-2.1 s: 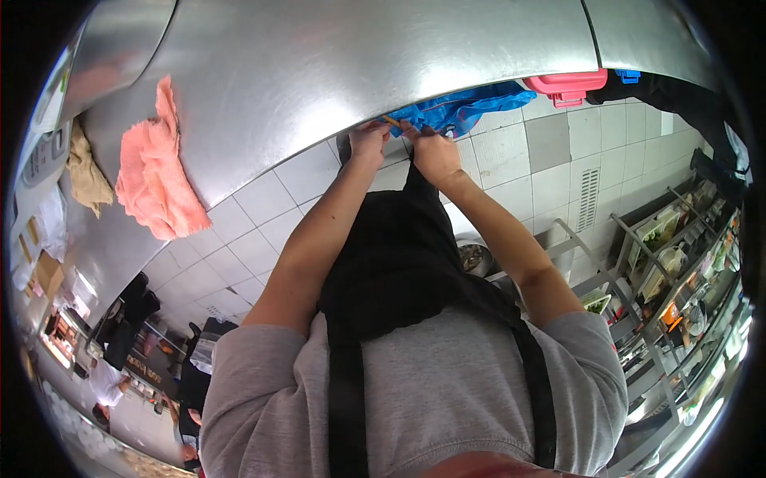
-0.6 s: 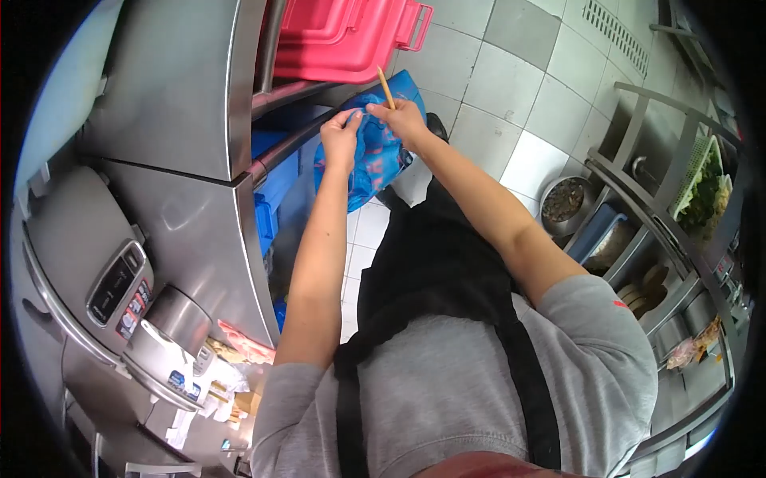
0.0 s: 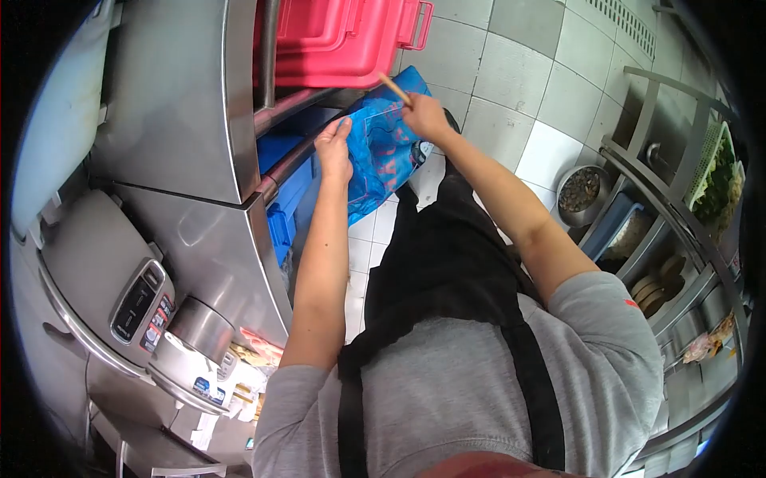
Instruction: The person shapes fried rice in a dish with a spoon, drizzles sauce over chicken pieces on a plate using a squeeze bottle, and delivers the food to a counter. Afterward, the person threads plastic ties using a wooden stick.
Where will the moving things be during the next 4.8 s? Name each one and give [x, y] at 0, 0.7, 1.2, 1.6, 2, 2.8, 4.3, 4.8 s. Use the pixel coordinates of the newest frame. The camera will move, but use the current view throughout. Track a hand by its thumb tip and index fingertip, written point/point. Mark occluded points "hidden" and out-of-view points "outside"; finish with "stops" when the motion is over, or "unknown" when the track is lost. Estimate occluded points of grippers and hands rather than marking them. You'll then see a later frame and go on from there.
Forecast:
wooden stick: [397, 92] [603, 125] [537, 159] [336, 336] [293, 435] [357, 251] [383, 107] [383, 102]
thin plastic string: [373, 116] [508, 134] [399, 264] [282, 461] hidden hidden [369, 110] [353, 124]
left hand: [350, 116]/[352, 112] [441, 144]/[432, 112] [360, 300]/[364, 311] [278, 465]/[287, 464] [296, 390]/[296, 378] [313, 387]/[309, 381] [372, 115]/[366, 113] [390, 138]/[357, 117]
right hand: [400, 107]/[404, 105] [593, 133]/[594, 135] [534, 169]/[537, 163] [341, 334]/[339, 326] [301, 428]/[297, 423] [360, 255]/[359, 251] [378, 121]/[374, 120] [379, 116]/[381, 119]

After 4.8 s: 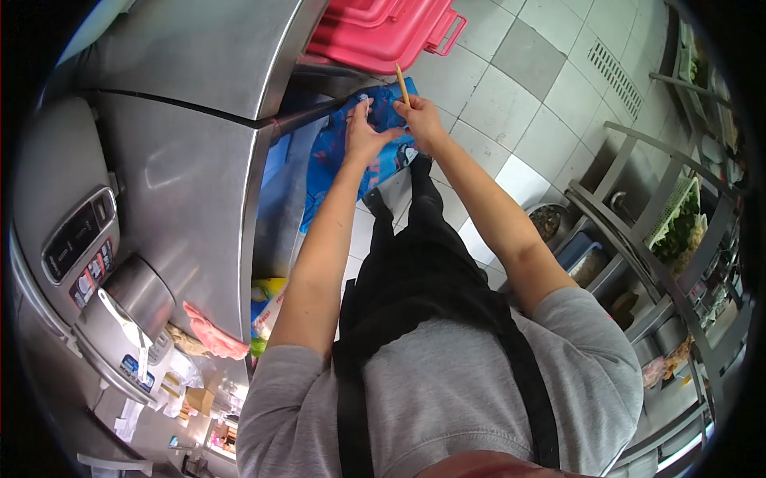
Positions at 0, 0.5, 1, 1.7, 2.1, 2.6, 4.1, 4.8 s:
wooden stick: [403, 87] [397, 117] [393, 110] [407, 89] [411, 91] [410, 128] [409, 123] [400, 115]
blue plastic sack: [345, 149] [369, 144] [368, 144] [347, 152] stops
thin plastic string: [365, 102] hidden hidden [371, 106] [386, 101] [385, 92] [388, 95] [378, 91]
left hand: [397, 124]/[371, 96] [361, 94]/[364, 91] [363, 96]/[366, 92] [383, 104]/[380, 96] [392, 102]/[388, 96] [392, 97]/[389, 102] [393, 96]/[388, 98] [383, 93]/[381, 95]
right hand: [396, 99]/[395, 103] [408, 124]/[403, 115] [410, 114]/[403, 105] [396, 98]/[397, 98] [403, 101]/[397, 103] [412, 139]/[405, 133] [418, 136]/[410, 130] [413, 129]/[406, 123]

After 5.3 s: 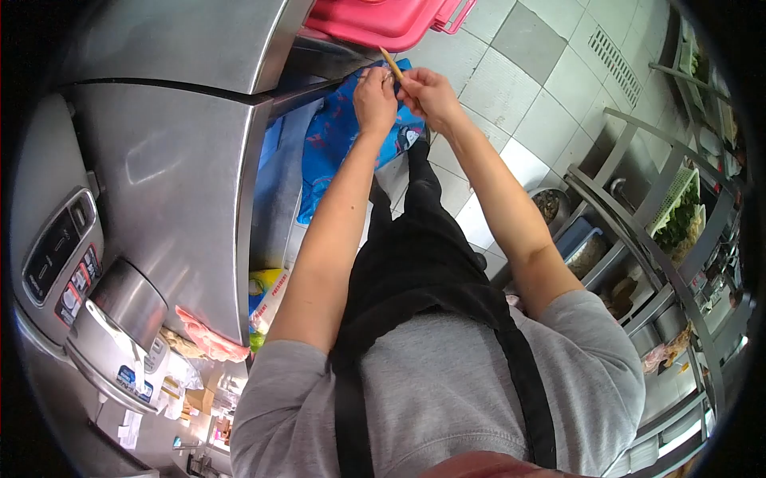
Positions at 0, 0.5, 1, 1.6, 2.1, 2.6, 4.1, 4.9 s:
wooden stick: [394, 68] [420, 63] [413, 63] [392, 58] [444, 83] [575, 104] [249, 410] outside
blue plastic sack: [347, 134] [347, 134] [366, 128] [362, 135] [367, 126] [355, 146] stops
thin plastic string: [385, 75] [369, 73] hidden hidden [395, 87] [467, 124] [241, 476] [277, 475]
left hand: [389, 71]/[386, 71] [374, 70]/[375, 72] [372, 70]/[373, 74] [381, 72]/[373, 81] [369, 70]/[373, 69] [432, 139]/[427, 129] outside outside
right hand: [404, 74]/[400, 78] [404, 74]/[409, 79] [392, 78]/[389, 73] [389, 74]/[394, 73] [431, 75]/[429, 74] [563, 92]/[560, 87] [255, 415]/[264, 404] outside

